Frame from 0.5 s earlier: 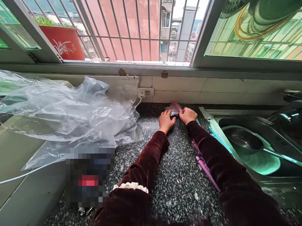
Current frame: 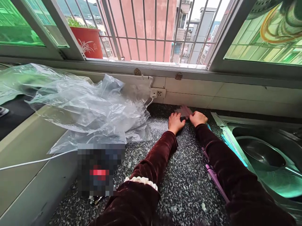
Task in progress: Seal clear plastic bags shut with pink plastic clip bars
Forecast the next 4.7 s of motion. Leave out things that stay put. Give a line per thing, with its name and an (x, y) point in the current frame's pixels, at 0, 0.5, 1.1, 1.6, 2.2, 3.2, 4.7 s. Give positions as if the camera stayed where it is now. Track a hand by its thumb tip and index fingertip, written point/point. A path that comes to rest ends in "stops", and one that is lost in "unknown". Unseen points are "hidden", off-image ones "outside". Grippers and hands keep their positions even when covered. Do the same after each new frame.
clear plastic bag: hidden hidden (98, 115) (86, 121) (120, 121) (171, 167) (174, 169)
left hand: (185, 120)/(181, 113) (180, 134)/(178, 126) (81, 110)/(83, 100) (49, 109)/(37, 92) (90, 133)/(96, 126) (136, 183)/(139, 172) (148, 153)/(150, 154)
right hand: (191, 115)/(193, 115) (175, 111)/(176, 112) (109, 90)/(113, 90) (111, 109)/(114, 107) (170, 123)/(168, 121) (210, 174)/(208, 171) (199, 144)/(195, 145)

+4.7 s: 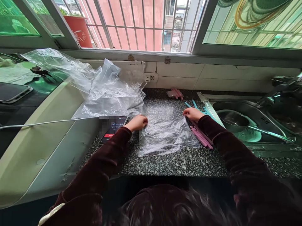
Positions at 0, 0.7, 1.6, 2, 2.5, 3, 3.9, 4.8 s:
left hand: (146, 123)/(147, 125) (146, 125)/(147, 122) (167, 138)/(168, 133) (185, 118)/(182, 118) (174, 108)/(173, 108) (172, 135)/(173, 127) (152, 124)/(155, 125) (158, 144)/(163, 136)
right hand: (186, 114)/(183, 116) (187, 113)/(185, 114) (192, 125)/(198, 132) (193, 144)/(197, 150) (201, 131)/(201, 133) (197, 111)/(195, 112) (179, 145)/(180, 149) (167, 154)/(170, 154)

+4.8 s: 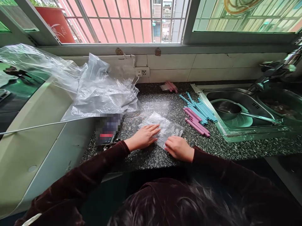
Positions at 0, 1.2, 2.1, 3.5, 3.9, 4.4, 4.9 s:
clear plastic bag: (161, 130) (161, 131) (173, 133) (174, 153) (179, 155) (167, 149) (157, 136)
left hand: (156, 138)/(159, 130) (164, 150)/(164, 142) (163, 146)/(165, 140) (154, 162)/(159, 148) (162, 169)/(166, 151) (149, 152)/(153, 152) (143, 143)/(144, 145)
right hand: (165, 147)/(168, 147) (181, 127)/(182, 128) (191, 130)/(194, 133) (186, 145)/(183, 146) (186, 143)/(185, 143) (179, 143)/(176, 145) (170, 140)/(175, 145)

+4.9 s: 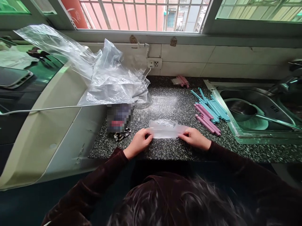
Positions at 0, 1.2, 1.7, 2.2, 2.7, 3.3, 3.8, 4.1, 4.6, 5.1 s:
clear plastic bag: (166, 129) (166, 131) (166, 132) (168, 129) (165, 126) (163, 133) (170, 132) (171, 135) (169, 124) (167, 132)
left hand: (152, 135)/(153, 137) (149, 137)/(150, 126) (162, 145)/(165, 142) (172, 134)/(171, 136) (159, 122)/(158, 125) (159, 124)/(157, 128) (163, 134)/(161, 141) (172, 131)/(172, 130) (168, 115)/(169, 114) (168, 113)/(169, 115)
right hand: (179, 135)/(183, 140) (184, 138)/(185, 137) (181, 142)/(181, 142) (180, 136)/(179, 133) (174, 120)/(175, 122) (172, 121)/(172, 120) (170, 114)/(171, 117) (170, 117)/(171, 120) (174, 125)/(175, 127) (176, 117)/(177, 121)

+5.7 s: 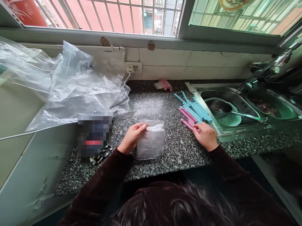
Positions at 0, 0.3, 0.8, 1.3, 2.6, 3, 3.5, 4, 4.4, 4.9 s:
clear plastic bag: (151, 140) (148, 142) (146, 144) (145, 142) (143, 146) (145, 148) (144, 144) (142, 147) (144, 146) (145, 145)
pink plastic clip bar: (190, 128) (190, 128) (188, 128) (168, 122) (147, 128) (149, 130) (151, 128) (149, 130) stops
left hand: (149, 126)/(149, 127) (145, 127)/(145, 129) (145, 130)/(145, 129) (144, 129)/(144, 129) (143, 127)/(147, 130) (146, 127)/(147, 132) (145, 131)/(146, 130) (142, 125)/(142, 133) (140, 124)/(143, 133) (140, 125)/(144, 132)
right hand: (192, 127)/(192, 127) (193, 130)/(195, 131) (191, 131)/(194, 131) (172, 124)/(175, 124) (154, 131)/(155, 130) (151, 133)/(153, 130) (154, 130)/(154, 130) (153, 132)/(152, 131) (154, 130)/(152, 128) (154, 130)/(152, 128)

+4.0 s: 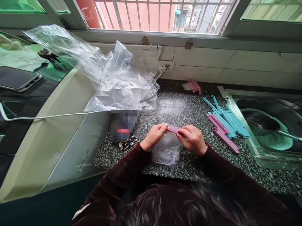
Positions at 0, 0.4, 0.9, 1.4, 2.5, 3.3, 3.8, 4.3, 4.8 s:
left hand: (170, 125)/(167, 133) (169, 124)/(168, 132) (169, 124)/(170, 131) (169, 124)/(170, 131) (169, 123)/(169, 130) (168, 122)/(167, 130) (168, 121)/(168, 129) (166, 121)/(169, 126) (166, 119)/(170, 125)
right hand: (178, 134)/(177, 132) (180, 132)/(178, 130) (181, 132)/(178, 129) (181, 132)/(178, 129) (181, 131)/(179, 128) (182, 131)/(181, 129) (184, 131)/(182, 128) (187, 129)/(187, 126) (190, 127)/(190, 125)

